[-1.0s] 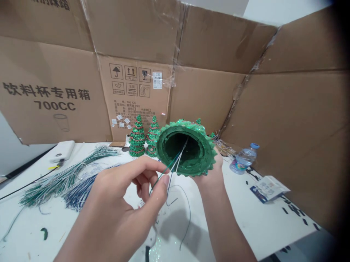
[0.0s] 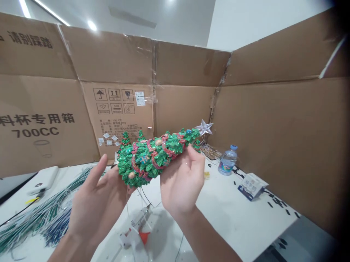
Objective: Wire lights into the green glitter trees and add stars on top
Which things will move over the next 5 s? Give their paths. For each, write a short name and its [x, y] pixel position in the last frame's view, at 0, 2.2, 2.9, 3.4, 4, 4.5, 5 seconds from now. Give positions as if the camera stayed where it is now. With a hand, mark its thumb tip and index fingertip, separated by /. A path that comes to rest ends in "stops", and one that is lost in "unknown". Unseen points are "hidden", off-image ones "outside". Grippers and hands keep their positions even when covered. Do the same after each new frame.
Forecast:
green glitter tree with star: [156, 155] [119, 168] [116, 167] [118, 168] [129, 170] [130, 177] [154, 159]
green and white light wires: [134, 200] hidden [96, 228] [95, 228] [110, 235] [116, 236] [143, 221]
right hand: [189, 142]/[180, 142] [156, 153]/[153, 145] [147, 151]/[141, 144] [147, 153]/[143, 144] [166, 145]/[150, 136] [165, 148]/[147, 145] [185, 137]/[162, 139]

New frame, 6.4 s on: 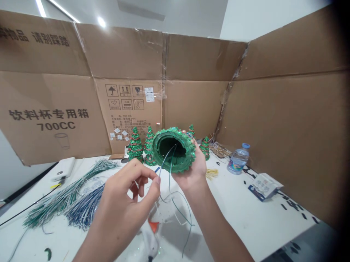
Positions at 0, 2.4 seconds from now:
green glitter tree with star: [175, 150] [160, 165]
green and white light wires: [162, 175] [162, 212]
left hand: [155, 177]/[155, 188] [153, 177]/[148, 181]
right hand: [189, 136]/[185, 134] [194, 145]/[188, 133]

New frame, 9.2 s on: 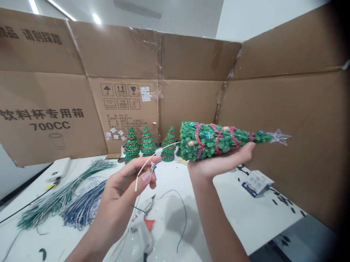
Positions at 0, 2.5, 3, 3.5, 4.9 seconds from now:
green glitter tree with star: [216, 140] [145, 186] [143, 191] [141, 194] [142, 178]
green and white light wires: [149, 164] hidden [115, 159] [59, 156] [22, 152]
left hand: [150, 170]/[153, 161] [125, 159]/[119, 148] [110, 154]/[107, 154] [82, 148]/[70, 130] [59, 139]/[46, 146]
right hand: [255, 141]/[227, 131] [146, 145]/[129, 166] [132, 158]/[120, 174] [121, 169]/[125, 175] [124, 196]/[136, 156]

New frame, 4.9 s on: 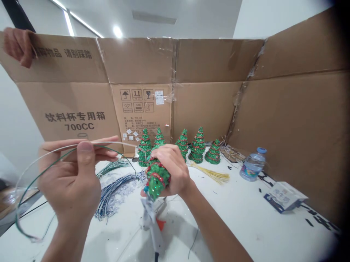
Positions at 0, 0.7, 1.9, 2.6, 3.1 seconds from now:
green glitter tree with star: [157, 178] [149, 176] [164, 179] [167, 175] [165, 176]
green and white light wires: [68, 148] [95, 153] [128, 136] [145, 142] [150, 161]
left hand: [93, 139]/[83, 144] [127, 148]/[128, 150] [146, 161]/[147, 161] [144, 168]/[145, 173] [151, 178]/[149, 173]
right hand: [141, 193]/[153, 157] [134, 193]/[140, 146] [160, 143]/[151, 158] [164, 141]/[156, 154] [161, 143]/[152, 157]

